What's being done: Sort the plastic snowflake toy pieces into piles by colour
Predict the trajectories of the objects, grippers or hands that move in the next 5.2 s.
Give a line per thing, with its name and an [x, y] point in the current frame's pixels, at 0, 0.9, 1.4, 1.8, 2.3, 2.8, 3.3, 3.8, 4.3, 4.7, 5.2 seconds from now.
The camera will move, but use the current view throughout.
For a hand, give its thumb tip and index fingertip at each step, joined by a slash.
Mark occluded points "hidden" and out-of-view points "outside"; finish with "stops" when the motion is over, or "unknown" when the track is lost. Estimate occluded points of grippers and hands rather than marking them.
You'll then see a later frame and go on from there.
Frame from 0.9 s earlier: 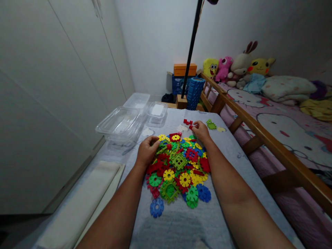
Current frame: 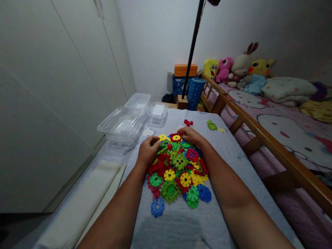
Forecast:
small red plastic piece: [180, 134] [191, 127] [189, 124] [189, 124] hidden hidden hidden hidden hidden hidden hidden
red notched plastic tile: hidden hidden hidden [173, 137] [173, 137] [173, 137] [175, 137] [194, 124] [190, 125] [189, 125] [188, 122]
right hand: [182, 137]/[178, 135] [192, 131]/[190, 129] [188, 132]/[184, 130] [178, 140]/[176, 138] [178, 132]/[176, 135] [177, 138]/[175, 137] [177, 140]/[175, 135] [199, 127]/[199, 125] [194, 129]/[192, 128] [192, 131]/[188, 131] [188, 133]/[186, 127]

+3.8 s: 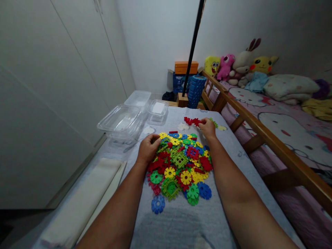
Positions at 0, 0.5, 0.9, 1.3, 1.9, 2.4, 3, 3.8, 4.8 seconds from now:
red notched plastic tile: [195, 122] [190, 123] [190, 123] [188, 120] [188, 120] [188, 120] [188, 120] [188, 120] hidden
thin red plastic piece: [173, 132] [173, 132] [173, 132] [173, 132] [173, 132] [173, 132] [180, 123] [186, 125] [185, 121]
right hand: [199, 125]/[199, 123] [195, 127]/[192, 126] [192, 129]/[189, 129] [189, 131]/[186, 125] [190, 130]/[186, 126] [180, 132]/[176, 131] [183, 131]/[180, 128] [186, 130]/[184, 129] [186, 131]/[184, 132]

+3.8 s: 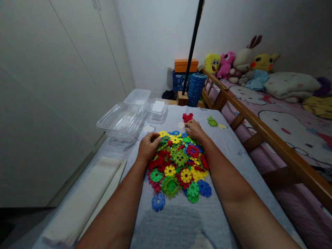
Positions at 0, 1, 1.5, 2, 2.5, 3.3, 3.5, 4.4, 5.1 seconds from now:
thin red plastic piece: [181, 147] [181, 147] [181, 147] [181, 147] [180, 146] [191, 127] [187, 122] [187, 121] hidden
right hand: [186, 129]/[184, 128] [186, 130]/[184, 130] [183, 144]/[181, 141] [183, 145]/[180, 142] [184, 149]/[183, 148] [191, 125]/[190, 125] [189, 125]/[188, 125] [192, 148]/[193, 145] [194, 144]/[196, 141]

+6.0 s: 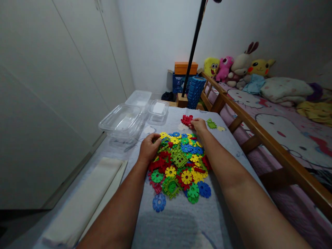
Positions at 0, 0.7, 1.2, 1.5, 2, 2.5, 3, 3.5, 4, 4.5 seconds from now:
thin red plastic piece: hidden hidden hidden [193, 138] [193, 128] [192, 125] [189, 125] [186, 122] [187, 122] hidden
right hand: [189, 122]/[192, 120] [186, 128]/[184, 126] [191, 130]/[190, 129] [196, 142]/[196, 140] [196, 131]/[196, 130] [192, 127]/[191, 124] [191, 132]/[187, 132] [187, 128]/[183, 126] [180, 143]/[179, 142] [183, 142]/[185, 140]

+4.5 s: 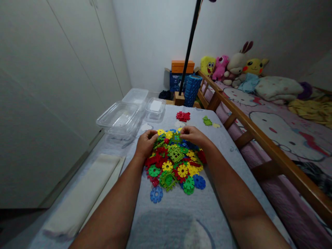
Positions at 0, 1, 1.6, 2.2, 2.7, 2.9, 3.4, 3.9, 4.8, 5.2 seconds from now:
small lime green plastic piece: [177, 137] [215, 120] [212, 122] [210, 121] [210, 121] [210, 121] [210, 121] hidden hidden hidden
lime green square window tile: [176, 154] [176, 154] [176, 154] [176, 154] [181, 133] [187, 137] [180, 135] [189, 125] [206, 120] [206, 120]
right hand: [180, 138]/[182, 136] [215, 124]/[218, 123] [212, 124]/[213, 122] [179, 150]/[178, 149] [185, 132]/[187, 131] [189, 134]/[187, 133] [186, 138]/[182, 130] [191, 129]/[191, 124] [205, 122]/[206, 120] [197, 123]/[195, 122]

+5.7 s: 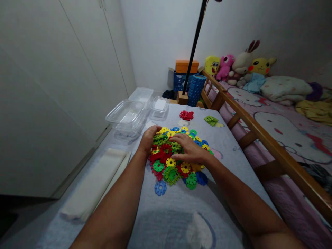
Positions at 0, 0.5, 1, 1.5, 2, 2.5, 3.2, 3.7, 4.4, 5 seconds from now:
red toothed ring piece: [166, 149] [167, 150] [192, 120] [198, 116] [192, 116] [192, 116] [192, 116] hidden hidden hidden
red solid square tile: [206, 155] [206, 155] [206, 155] [206, 155] [206, 155] [206, 155] [207, 142] [192, 118] [190, 117] [189, 116]
left hand: [157, 126]/[161, 130] [158, 126]/[162, 130] [161, 127]/[163, 130] [162, 128]/[163, 131] [163, 130]/[164, 130] [165, 131]/[164, 131] stops
right hand: [172, 158]/[167, 143] [171, 148]/[172, 148] [195, 119]/[198, 119] [201, 119]/[200, 117] [198, 123]/[198, 122] [205, 155]/[202, 146] [211, 143]/[203, 137] [195, 120]/[197, 118] [192, 124]/[190, 119] [189, 124]/[187, 119]

